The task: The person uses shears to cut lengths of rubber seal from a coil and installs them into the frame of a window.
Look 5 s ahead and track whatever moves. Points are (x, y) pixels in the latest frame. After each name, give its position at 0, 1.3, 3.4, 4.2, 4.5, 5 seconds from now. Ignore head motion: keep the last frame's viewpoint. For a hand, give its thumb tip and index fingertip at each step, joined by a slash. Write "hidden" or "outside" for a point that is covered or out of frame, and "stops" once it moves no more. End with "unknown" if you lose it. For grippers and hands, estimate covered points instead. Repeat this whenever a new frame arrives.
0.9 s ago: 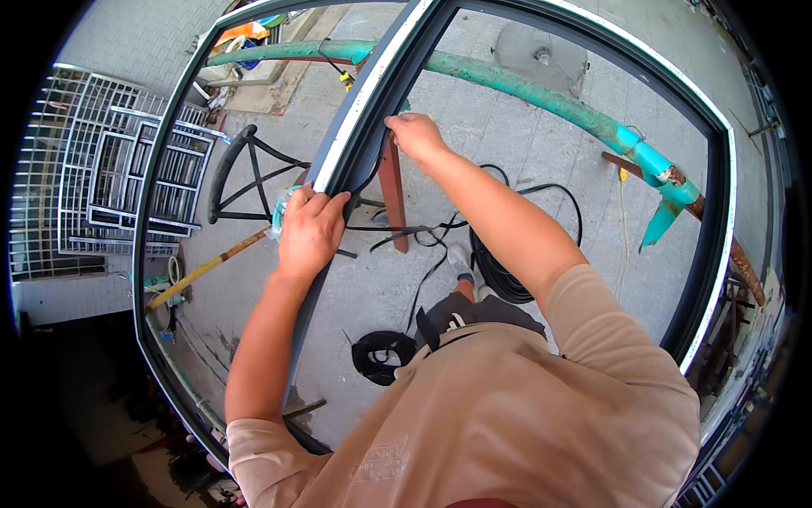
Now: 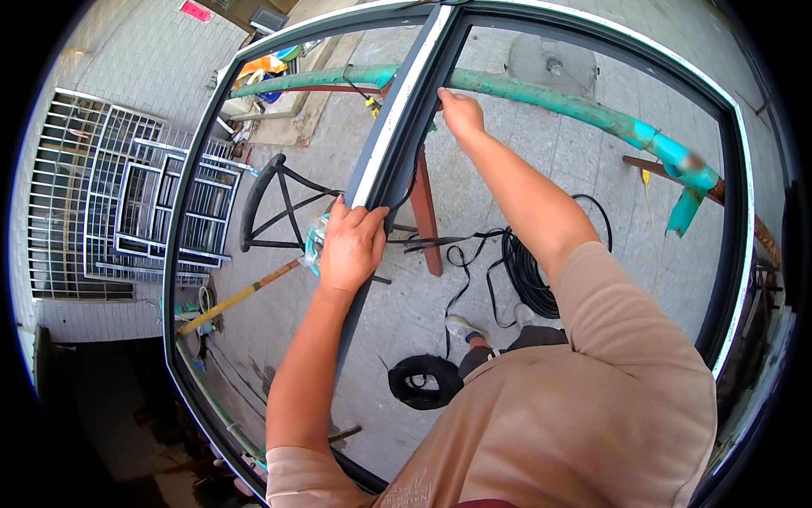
black rubber seal strip: (406, 190) (404, 179) (392, 213) (400, 197) (405, 192) (411, 186)
left hand: (378, 226)/(386, 212) (380, 224)/(383, 213) (381, 227)/(385, 214) (381, 225)/(385, 212) (384, 227)/(388, 214) (395, 220)/(395, 215)
right hand: (440, 92)/(438, 108) (422, 126)/(427, 134) unknown

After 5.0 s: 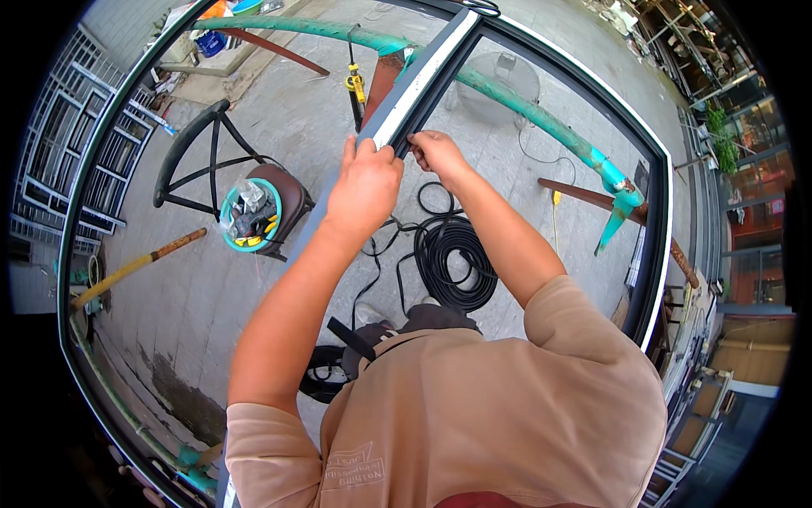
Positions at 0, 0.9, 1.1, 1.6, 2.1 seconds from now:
black rubber seal strip: (405, 151) (399, 164) (402, 190) (391, 239) (375, 263)
left hand: (391, 177)/(391, 173) (394, 198)/(405, 171) (417, 233)/(399, 206) (389, 327)/(387, 330) (358, 362)/(352, 360)
right hand: (410, 137)/(410, 150) (393, 148)/(399, 155) (394, 146)/(402, 153) (405, 132)/(410, 136) (409, 125)/(416, 131)

